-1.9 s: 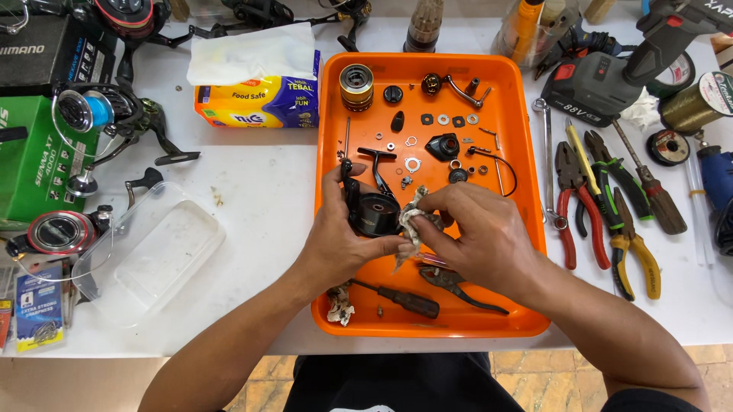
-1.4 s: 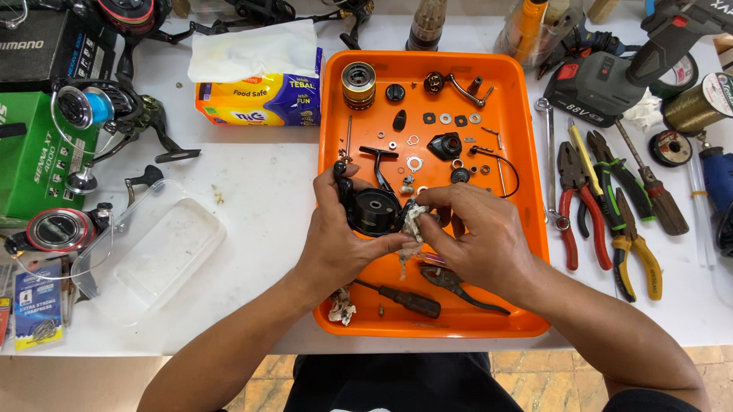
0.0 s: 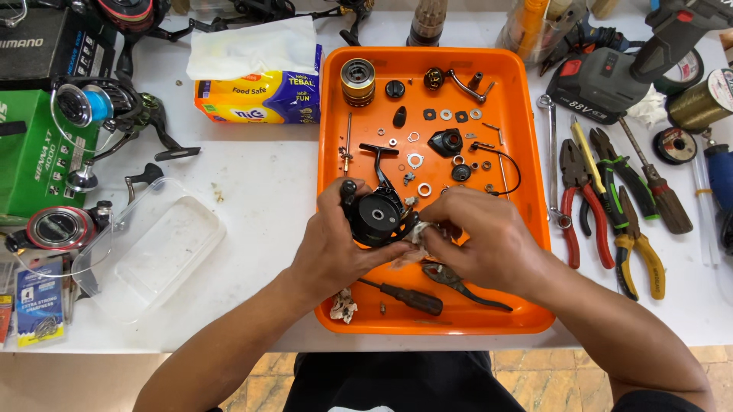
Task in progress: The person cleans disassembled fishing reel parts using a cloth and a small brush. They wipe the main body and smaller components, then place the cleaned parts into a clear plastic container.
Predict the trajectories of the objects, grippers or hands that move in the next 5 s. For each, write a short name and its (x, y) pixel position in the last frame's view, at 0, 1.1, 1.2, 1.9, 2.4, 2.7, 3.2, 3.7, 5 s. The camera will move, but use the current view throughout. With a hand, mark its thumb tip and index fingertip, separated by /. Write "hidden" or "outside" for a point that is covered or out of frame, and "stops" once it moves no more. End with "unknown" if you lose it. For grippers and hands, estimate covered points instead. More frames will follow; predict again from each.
black fishing reel rotor: (374, 216) (372, 213) (371, 214) (346, 231) (351, 229) (350, 231) (350, 223) (340, 219) (373, 218)
crumpled stained white tissue: (417, 239) (434, 213) (433, 211) (413, 201) (410, 225) (411, 225) (410, 228) (413, 227) (411, 222)
left hand: (402, 243)/(354, 180) (388, 245)/(372, 174) (387, 245)/(369, 175) (355, 291)/(350, 181) (366, 287)/(353, 182) (365, 291)/(352, 183) (374, 274)/(344, 177) (347, 263)/(342, 171) (403, 249)/(367, 182)
right hand: (422, 225)/(421, 222) (457, 201)/(448, 179) (450, 203)/(449, 173) (439, 203)/(435, 184) (417, 228)/(408, 192) (432, 226)/(407, 204) (428, 227)/(404, 200) (413, 237)/(402, 211) (416, 225)/(416, 226)

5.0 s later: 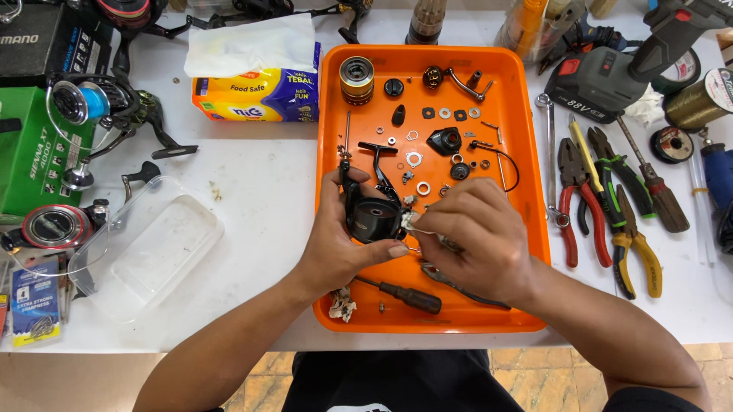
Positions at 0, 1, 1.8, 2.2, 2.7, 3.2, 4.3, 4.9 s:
crumpled stained white tissue: (410, 220) (408, 211) (422, 242) (411, 207) (416, 207) (419, 218) (413, 218) (406, 216)
left hand: (402, 247)/(366, 181) (401, 238)/(365, 179) (401, 240)/(350, 179) (398, 243)/(356, 183) (385, 233)/(368, 181) (392, 248)/(382, 186) (399, 244)/(358, 184) (400, 243)/(361, 185)
right hand: (415, 223)/(416, 224) (415, 216)/(408, 220) (414, 220)/(417, 216) (412, 220)/(418, 227) (421, 202)/(426, 212) (426, 217)/(431, 216) (414, 221)/(413, 220) (421, 217)/(411, 216)

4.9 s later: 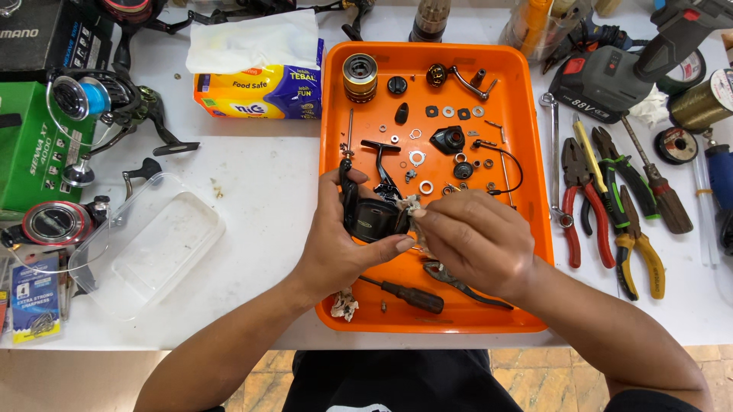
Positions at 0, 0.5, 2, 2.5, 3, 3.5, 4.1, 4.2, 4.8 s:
crumpled stained white tissue: (411, 215) (418, 238) (431, 244) (416, 216) (436, 241) (422, 238) (425, 212) (424, 212) (411, 236)
left hand: (404, 242)/(364, 183) (406, 239)/(360, 183) (404, 246)/(370, 180) (404, 250)/(373, 189) (393, 231)/(368, 181) (406, 238)/(367, 179) (375, 238)/(387, 184) (377, 240)/(386, 184) (402, 254)/(386, 188)
right hand: (426, 216)/(416, 215) (416, 216)/(412, 214) (419, 226)/(418, 219) (421, 223)/(423, 230) (431, 213)/(434, 209) (414, 218)/(411, 213) (440, 199)/(442, 187) (441, 201)/(443, 189) (410, 230)/(408, 228)

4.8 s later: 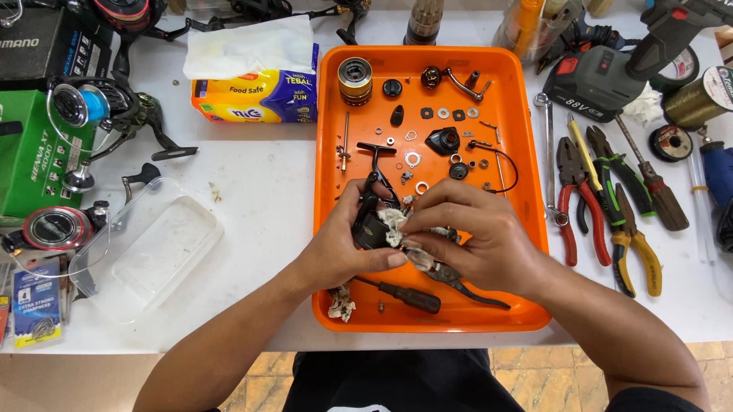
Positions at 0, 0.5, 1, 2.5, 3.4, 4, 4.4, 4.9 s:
black fishing reel rotor: (370, 227) (368, 228) (369, 215) (279, 149) (352, 174) (352, 188) (351, 190) (357, 202)
crumpled stained white tissue: (404, 237) (418, 248) (425, 204) (506, 110) (428, 148) (421, 153) (428, 146) (450, 184)
left hand: (397, 255)/(381, 190) (400, 258)/(360, 186) (405, 256)/(356, 162) (303, 160)/(273, 124) (374, 204)/(346, 141) (381, 214)/(369, 178) (380, 218)/(362, 172) (386, 229)/(374, 179)
right hand: (403, 231)/(401, 229) (414, 221)/(406, 223) (431, 180)/(418, 166) (515, 97)/(516, 84) (450, 160)/(447, 142) (442, 167)/(438, 152) (451, 150)/(445, 137) (456, 166)/(448, 150)

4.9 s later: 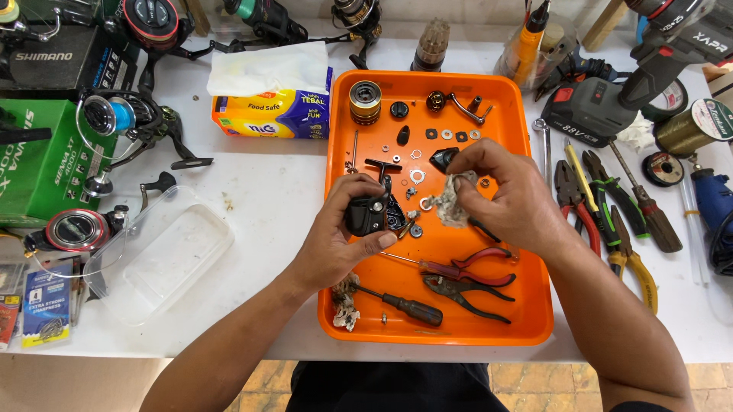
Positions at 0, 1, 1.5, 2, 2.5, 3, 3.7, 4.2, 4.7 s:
black fishing reel rotor: (366, 213) (364, 212) (264, 159) (295, 177) (349, 213) (357, 212) (375, 232) (381, 240) (378, 260)
crumpled stained white tissue: (455, 199) (456, 195) (363, 162) (332, 159) (307, 157) stops
left hand: (394, 239)/(383, 192) (368, 228)/(379, 193) (249, 162)/(262, 141) (316, 189)/(297, 152) (371, 226)/(366, 199) (377, 226)/(370, 191) (400, 249)/(378, 206) (413, 269)/(381, 217) (383, 239)/(402, 196)
right hand: (461, 182)/(453, 168) (437, 193)/(425, 178) (377, 164)/(365, 139) (314, 167)/(309, 154) (371, 202)/(376, 187) (381, 221)/(383, 208) (443, 210)/(419, 200) (428, 218)/(413, 216) (406, 204)/(393, 198)

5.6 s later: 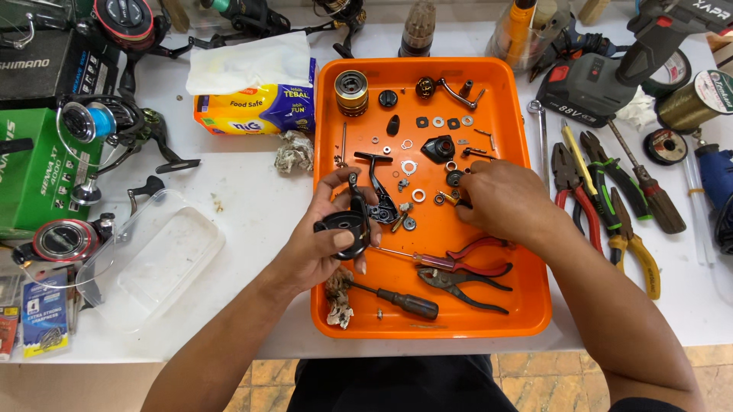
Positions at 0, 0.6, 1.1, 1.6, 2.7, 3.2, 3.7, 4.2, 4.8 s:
black fishing reel rotor: (344, 230) (353, 256) (356, 260) (365, 262) (361, 265) (361, 266) (355, 264) (332, 234) (320, 214)
small brush with black and yellow handle: (460, 204) (450, 214) (440, 217) (426, 221) (443, 215) (445, 219) (442, 221) (448, 204) (450, 193)
left hand: (349, 241)/(357, 174) (337, 254)/(396, 196) (343, 265)/(400, 197) (366, 271)/(400, 198) (356, 273)/(409, 208) (361, 264)/(414, 210) (350, 253)/(410, 207) (316, 215)/(372, 182) (301, 189)/(356, 160)
right hand: (456, 208)/(472, 206) (451, 226)/(443, 204) (436, 221)/(421, 206) (431, 227)/(422, 216) (445, 219)/(427, 210) (429, 233)/(421, 213) (428, 226)/(420, 214) (436, 208)/(432, 198) (439, 196)/(436, 190)

